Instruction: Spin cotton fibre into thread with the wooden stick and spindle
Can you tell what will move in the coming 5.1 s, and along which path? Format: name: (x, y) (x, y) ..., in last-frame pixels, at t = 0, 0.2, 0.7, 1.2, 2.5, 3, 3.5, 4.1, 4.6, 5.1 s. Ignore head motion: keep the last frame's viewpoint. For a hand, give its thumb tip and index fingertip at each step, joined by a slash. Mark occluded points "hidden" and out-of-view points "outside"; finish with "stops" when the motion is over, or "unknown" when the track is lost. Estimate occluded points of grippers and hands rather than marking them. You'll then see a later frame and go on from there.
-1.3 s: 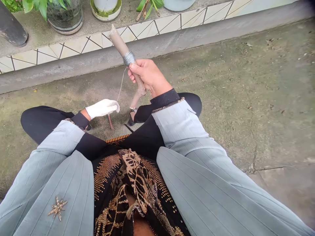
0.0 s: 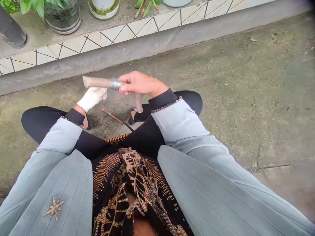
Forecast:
wooden stick with thread coil: (118, 85) (134, 60) (117, 111) (112, 82) (115, 96) (119, 70) (116, 74) (116, 72) (115, 74) (115, 87)
grey thread strand: (109, 90) (120, 79) (111, 101) hidden hidden (108, 77) (109, 82) stops
left hand: (109, 88)/(105, 100) (117, 98)/(110, 109) (106, 88)/(101, 101) (105, 100)/(103, 105) (106, 98)/(102, 104) (104, 85)/(105, 89) unknown
right hand: (115, 92)/(121, 92) (129, 60)/(131, 67) (123, 112)/(124, 114) (113, 88)/(120, 86) (120, 98)/(120, 97) (113, 74)/(121, 78) (111, 77)/(118, 79) (110, 77)/(116, 80) (109, 77)/(117, 81) (118, 92)/(120, 90)

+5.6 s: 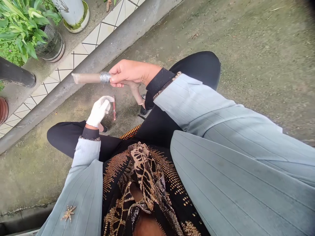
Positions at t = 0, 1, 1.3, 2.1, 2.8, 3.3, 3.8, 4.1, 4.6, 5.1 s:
wooden stick with thread coil: (107, 78) (110, 90) (107, 77) (107, 88) (120, 103) (109, 68) (108, 78) (107, 84) (102, 88) (105, 67)
thin red spindle: (114, 109) (115, 103) (115, 101) (107, 120) (109, 114) (113, 108) (107, 117) (108, 117) (110, 116) (113, 108)
grey thread strand: (104, 89) (107, 90) (108, 91) (102, 95) (114, 105) (108, 86) (114, 103) (103, 93) (101, 96) (101, 92)
left hand: (111, 99)/(113, 102) (108, 99)/(109, 105) (111, 104)/(110, 110) (107, 100)/(107, 106) (110, 104)/(107, 111) (110, 104)/(110, 109) (107, 104)/(107, 109) (106, 98)/(106, 105) (108, 106)/(111, 105) (100, 110)/(103, 110)
right hand: (106, 82)/(115, 85) (112, 97)/(116, 96) (111, 80)/(114, 80) (110, 94)/(114, 94) (124, 103)/(126, 101) (110, 75)/(115, 75) unknown

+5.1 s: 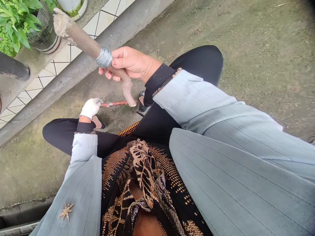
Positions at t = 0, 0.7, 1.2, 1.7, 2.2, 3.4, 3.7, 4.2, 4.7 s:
wooden stick with thread coil: (105, 58) (102, 65) (118, 94) (108, 63) (117, 98) (106, 74) (107, 72) (115, 97) (103, 67)
thin red spindle: (112, 104) (114, 115) stops
grey thread strand: (100, 86) (101, 79) (104, 80) (108, 81) hidden (103, 86) (105, 85) (104, 83) (102, 82)
left hand: (99, 105)/(102, 106) (104, 90)/(107, 93) (112, 98)/(110, 103) (113, 99)/(113, 104) (105, 94)/(104, 100) (106, 94)/(107, 101) (109, 93)/(107, 100) (111, 98)/(109, 104) (107, 93)/(108, 101)
right hand: (110, 62)/(102, 69) (104, 71)/(102, 76) (123, 94)/(125, 92) (110, 70)/(114, 71) (122, 99)/(123, 96) (107, 84)/(115, 84) (109, 77)/(115, 79) (119, 98)/(123, 96) (97, 71)/(111, 75)

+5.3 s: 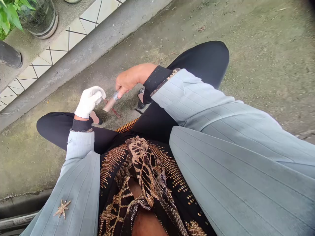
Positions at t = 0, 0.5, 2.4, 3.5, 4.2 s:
wooden stick with thread coil: (116, 96) (109, 52) (109, 43) (100, 78) (104, 82)
grey thread strand: (104, 74) (105, 74) (103, 68) (97, 86) (96, 78)
left hand: (103, 90)/(102, 96) (111, 93)/(110, 99) (106, 86)/(106, 93) (104, 82)/(102, 90) (93, 76)/(90, 84)
right hand: (118, 97)/(124, 95) (106, 58)/(115, 65) (102, 42)/(114, 59) (97, 80)/(110, 84) (106, 83)/(114, 79)

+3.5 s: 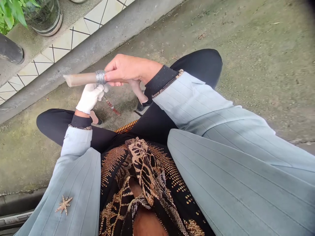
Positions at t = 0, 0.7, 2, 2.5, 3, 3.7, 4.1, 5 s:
wooden stick with thread coil: (103, 77) (107, 82) (116, 9) (109, 11) (104, 13) (100, 15) (94, 30) (108, 77)
grey thread strand: (100, 85) (99, 78) (108, 71) (105, 45) (99, 47) (95, 68) (95, 81) hidden
left hand: (106, 81)/(104, 90) (97, 76)/(93, 83) (106, 52)/(115, 61) (112, 61)/(111, 63) (105, 59)/(105, 60) (96, 57)/(96, 63) (88, 59)/(89, 66) (104, 83)/(103, 84)
right hand: (100, 80)/(113, 84) (108, 83)/(117, 80) outside/(110, 33) outside/(104, 33) outside/(100, 35) outside/(93, 29) (84, 7)/(91, 43) (106, 82)/(112, 76)

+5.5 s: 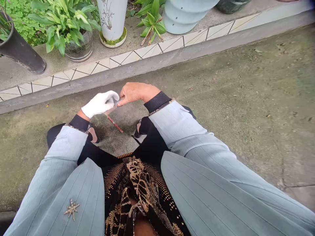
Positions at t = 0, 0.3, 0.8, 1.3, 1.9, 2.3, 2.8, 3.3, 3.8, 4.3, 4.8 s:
wooden stick with thread coil: (117, 104) (115, 105) (114, 106) (117, 108) (116, 103) (119, 79) (122, 107) (116, 107) (127, 69) (121, 115) (131, 64)
thin red spindle: (114, 123) (114, 123) (114, 123) (114, 123) (114, 123) (114, 123) (114, 123) (113, 121) (114, 118) (110, 115) (115, 118)
grey thread strand: hidden hidden hidden hidden hidden (120, 90) (118, 101) (113, 100) (119, 86) (118, 108) (122, 82)
left hand: (111, 106)/(116, 102) (110, 106)/(114, 103) (111, 106)/(114, 104) (113, 106)/(116, 106) (114, 97)/(112, 96) (123, 106)/(121, 108) (112, 100)/(114, 104) (108, 94)/(110, 96) (121, 99)/(118, 102) (114, 104)/(112, 107) (124, 102)/(120, 106)
right hand: (117, 106)/(123, 103) (115, 109)/(123, 106) (115, 107)/(123, 107) (116, 108)/(123, 110) (116, 103)/(120, 104) (116, 81)/(124, 86) (121, 106)/(127, 108) (113, 103)/(125, 107) (121, 74)/(126, 79) (127, 114)/(127, 115) (124, 66)/(130, 75)

